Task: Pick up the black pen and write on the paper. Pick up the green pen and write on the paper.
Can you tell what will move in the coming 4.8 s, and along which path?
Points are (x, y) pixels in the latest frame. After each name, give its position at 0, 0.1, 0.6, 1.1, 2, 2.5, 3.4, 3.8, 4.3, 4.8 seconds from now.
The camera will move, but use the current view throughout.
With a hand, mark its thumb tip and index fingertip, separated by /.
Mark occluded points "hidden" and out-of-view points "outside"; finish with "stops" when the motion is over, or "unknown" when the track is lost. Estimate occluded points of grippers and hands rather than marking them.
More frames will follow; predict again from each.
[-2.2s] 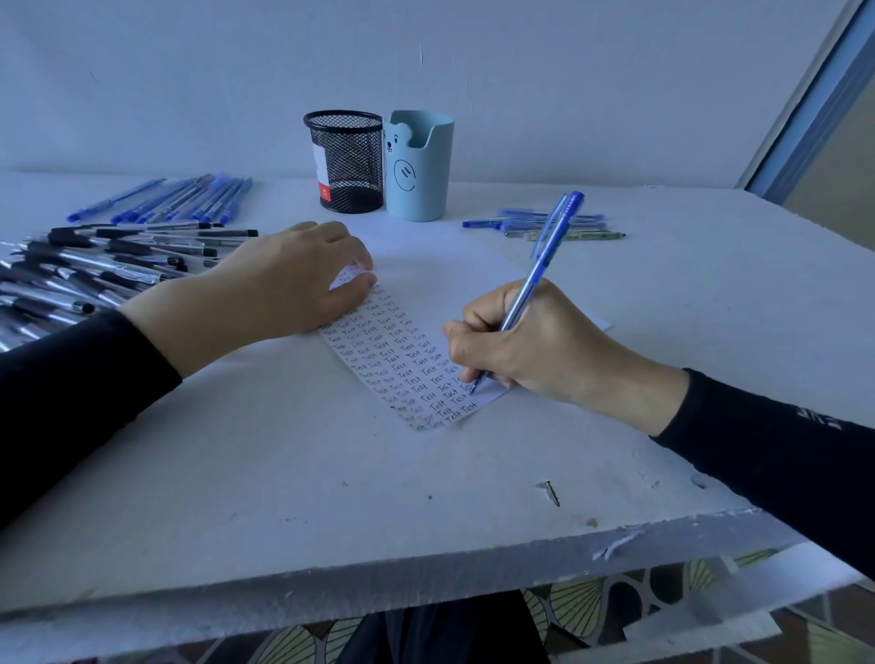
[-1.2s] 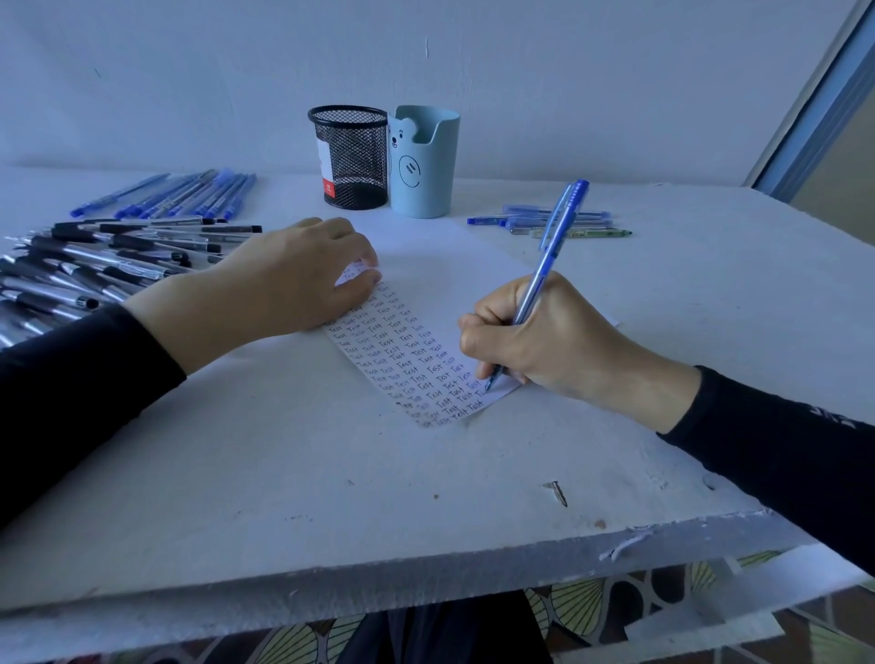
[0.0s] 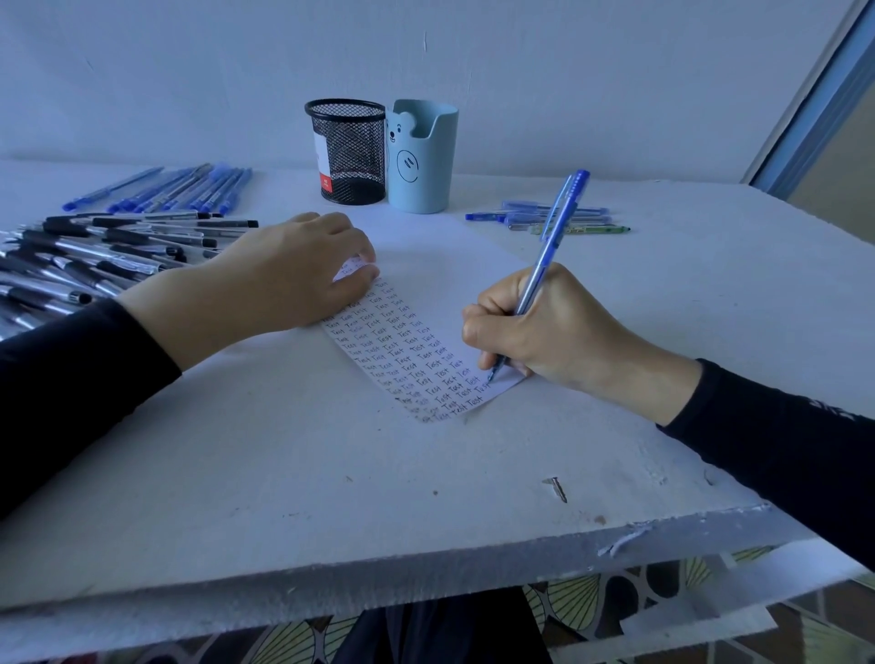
blue retractable pen: (540, 274) (545, 271) (455, 212) (443, 279) (292, 107) hidden hidden hidden hidden hidden
green pen: (584, 229) (584, 229) (584, 229) (584, 229) (522, 218) (474, 209) (540, 288) (535, 297) (534, 293) (535, 290)
left hand: (377, 264)/(377, 252) (378, 262)/(376, 252) (354, 252)/(348, 230) (351, 253)/(348, 225) (253, 137)/(254, 135) (158, 196)/(141, 202) (396, 292)/(396, 274) stops
right hand: (459, 321)/(509, 358) (460, 302)/(489, 354) (432, 213)/(412, 212) (445, 268)/(422, 254) (504, 198)/(489, 196) (455, 220)/(461, 218) (455, 317)/(525, 334) (455, 341)/(520, 341) (457, 342)/(528, 327) (460, 341)/(527, 331)

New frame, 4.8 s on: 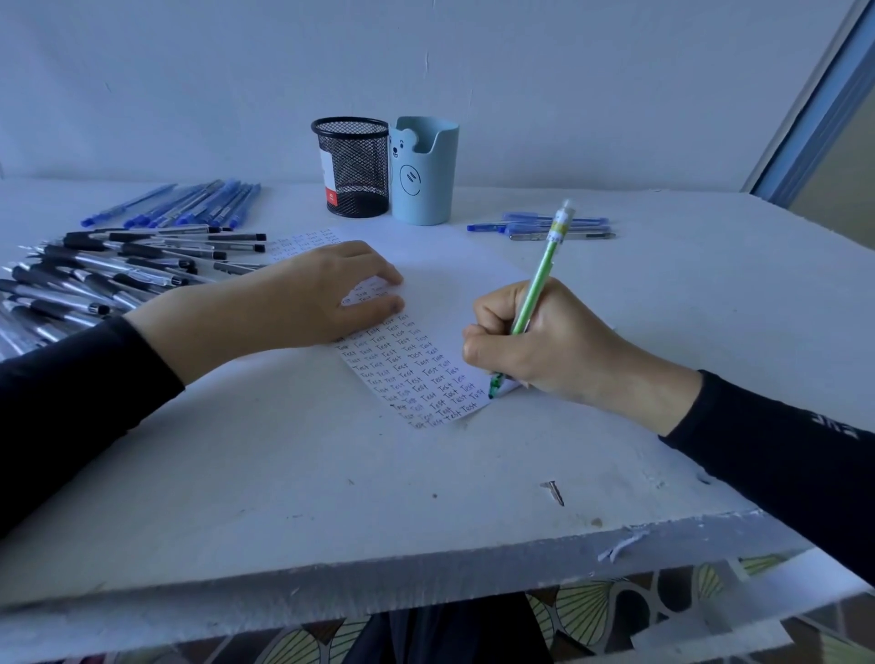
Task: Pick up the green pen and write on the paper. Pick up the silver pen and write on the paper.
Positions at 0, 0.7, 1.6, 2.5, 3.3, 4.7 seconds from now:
green pen: (532, 298) (566, 297) outside outside hidden hidden
left hand: (402, 301)/(403, 285) (407, 289)/(417, 275) outside outside outside (391, 284)/(400, 286)
right hand: (461, 348)/(526, 339) (477, 312)/(531, 330) outside outside outside (577, 230)/(563, 242)

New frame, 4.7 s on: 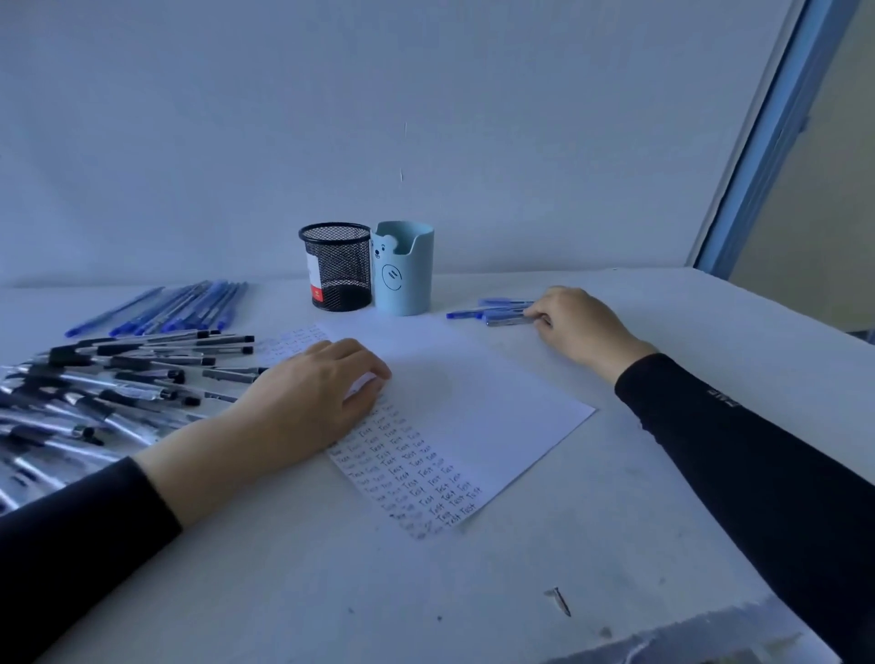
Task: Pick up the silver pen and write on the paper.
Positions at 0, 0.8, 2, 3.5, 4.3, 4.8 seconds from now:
silver pen: (528, 320) (513, 264) (547, 411) (521, 389) (520, 384) (728, 406)
left hand: (379, 381)/(387, 380) (379, 377)/(390, 373) (399, 408)/(403, 384) (398, 409)/(404, 384) (399, 409)/(403, 385) (516, 440)/(521, 440)
right hand: (547, 314)/(536, 324) (511, 255)/(509, 270) (440, 410)/(457, 443) (451, 434)/(513, 455) (454, 433)/(516, 449) (606, 392)/(626, 463)

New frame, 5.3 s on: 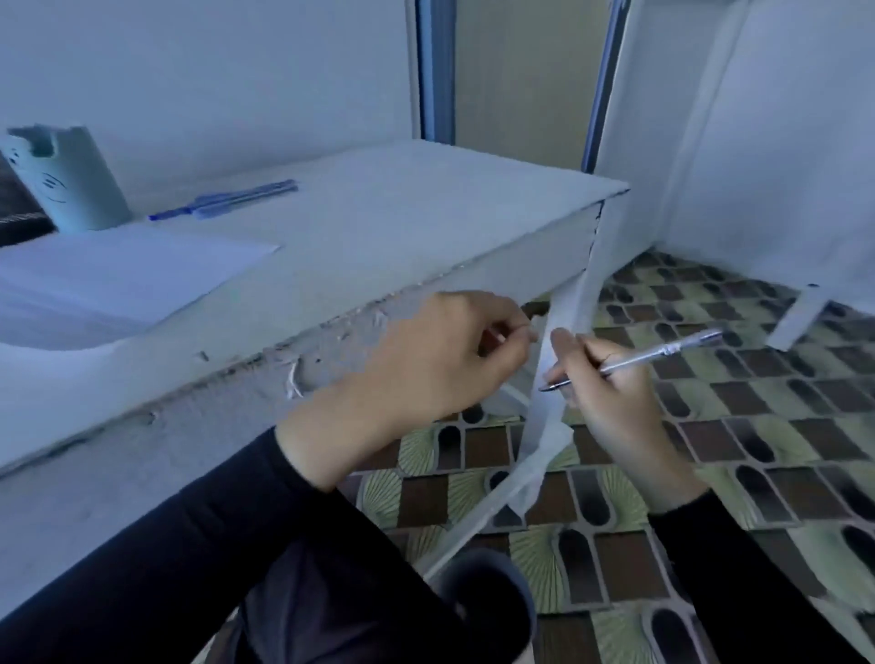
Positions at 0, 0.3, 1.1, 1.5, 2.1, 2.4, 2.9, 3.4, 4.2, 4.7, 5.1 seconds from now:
silver pen: (630, 361) (631, 481) (506, 609) (511, 623) hidden hidden hidden hidden hidden hidden hidden
clear pen with light blue end: hidden hidden hidden hidden hidden hidden hidden hidden hidden (154, 220) (176, 218)
light blue pen cap: (203, 209) (203, 209) (203, 209) (203, 209) (203, 209) (203, 209) (203, 209) (203, 209) (193, 220) (109, 233) (106, 253)
left hand: (529, 329)/(526, 346) (557, 422)/(554, 433) (515, 504)/(514, 518) (509, 520)/(506, 530) (519, 480)/(520, 493) (519, 400)/(530, 408) (156, 138)/(195, 143) (7, 245)/(33, 247) outside/(48, 278) (20, 281)/(35, 259) (19, 280)/(35, 262)
right hand: (553, 330)/(546, 379) (580, 447)/(591, 488) (499, 602)/(499, 594) (500, 623)/(497, 628) (517, 536)/(504, 546) (543, 441)/(521, 437) (301, 156)/(268, 168) (174, 174)/(165, 191) (202, 208)/(195, 211) (120, 225)/(110, 221) (116, 222)/(134, 223)

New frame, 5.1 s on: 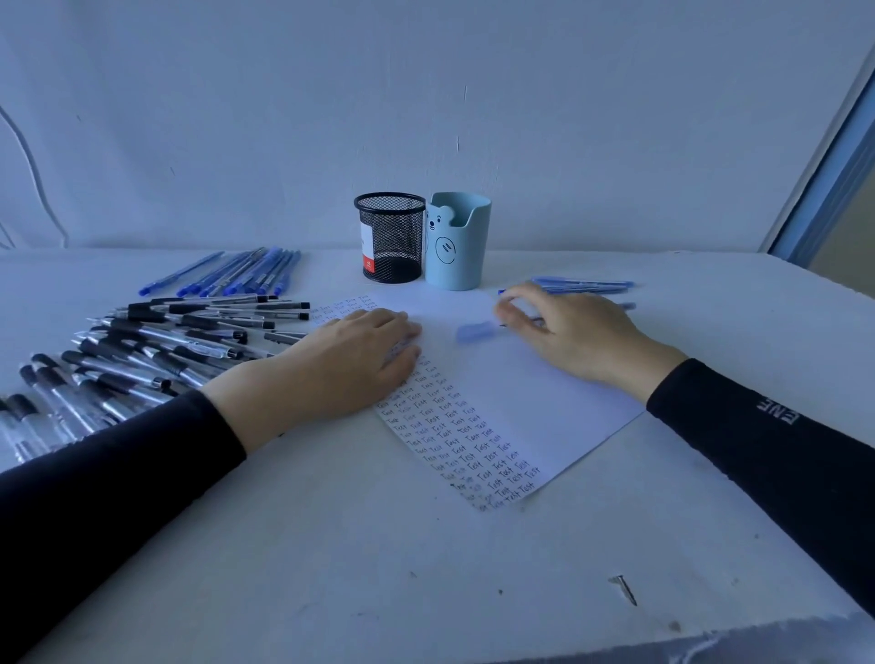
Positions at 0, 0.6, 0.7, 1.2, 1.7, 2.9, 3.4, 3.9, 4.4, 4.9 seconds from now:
clear pen with light blue end: (550, 320) (604, 339) (623, 353) (606, 384) (601, 385) (606, 384) (606, 378) (521, 285) (505, 282) (541, 324)
light blue pen cap: (476, 331) (452, 323) (452, 323) (452, 323) (452, 323) (452, 323) (452, 323) (452, 323) (455, 326) (462, 328)
right hand: (501, 310)/(502, 306) (533, 310)/(543, 331) (545, 336)/(535, 339) (515, 410)/(575, 442) (512, 427)/(574, 445) (519, 424)/(583, 444) (522, 421)/(580, 440) (551, 241)/(522, 223) (461, 329)/(473, 326) (536, 329)/(530, 328)

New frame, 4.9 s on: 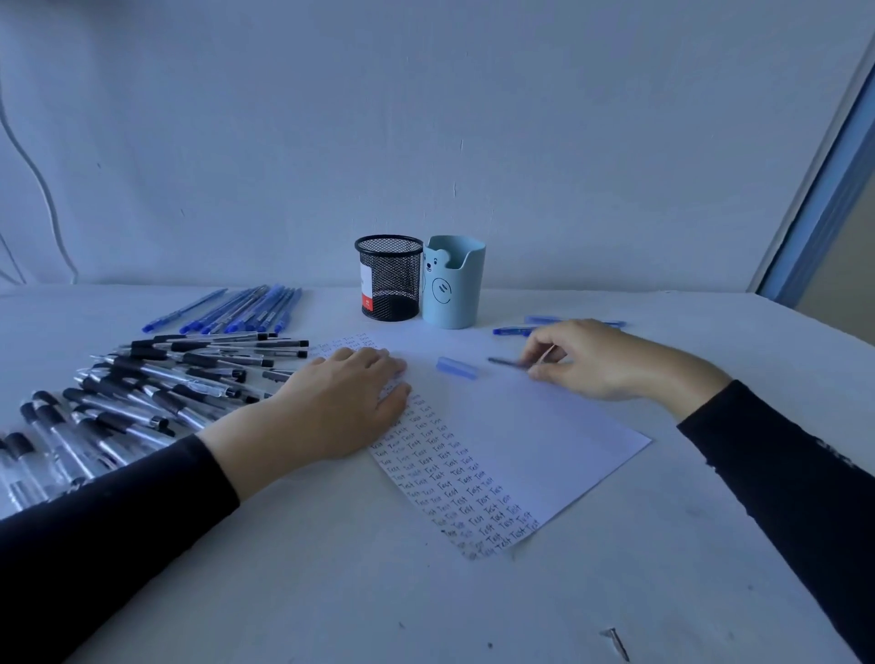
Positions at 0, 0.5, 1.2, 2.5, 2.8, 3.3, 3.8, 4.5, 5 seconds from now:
clear pen with light blue end: (533, 366) (531, 376) (522, 321) (513, 366) (516, 367) (419, 355) (260, 266) hidden hidden
light blue pen cap: (457, 368) (457, 368) (491, 270) (465, 355) (458, 352) (448, 346) (275, 254) hidden hidden
blue retractable pen: (571, 336) (571, 336) (571, 336) (571, 336) (576, 334) (550, 330) (532, 341) (566, 296) (504, 382)
left hand: (411, 380)/(407, 351) (410, 381)/(406, 351) (410, 382)/(408, 351) (424, 371)/(430, 342) (504, 373)/(524, 352) (421, 350)/(432, 341) (254, 261)/(258, 263) (309, 296)/(308, 303) (401, 390)/(382, 347)
right hand: (529, 369)/(523, 368) (524, 372)/(496, 358) (519, 308)/(496, 301) (591, 336)/(556, 318) (581, 336)/(565, 341) (536, 332)/(536, 333) (509, 343)/(521, 361) (509, 282)/(489, 300) (467, 379)/(457, 371)

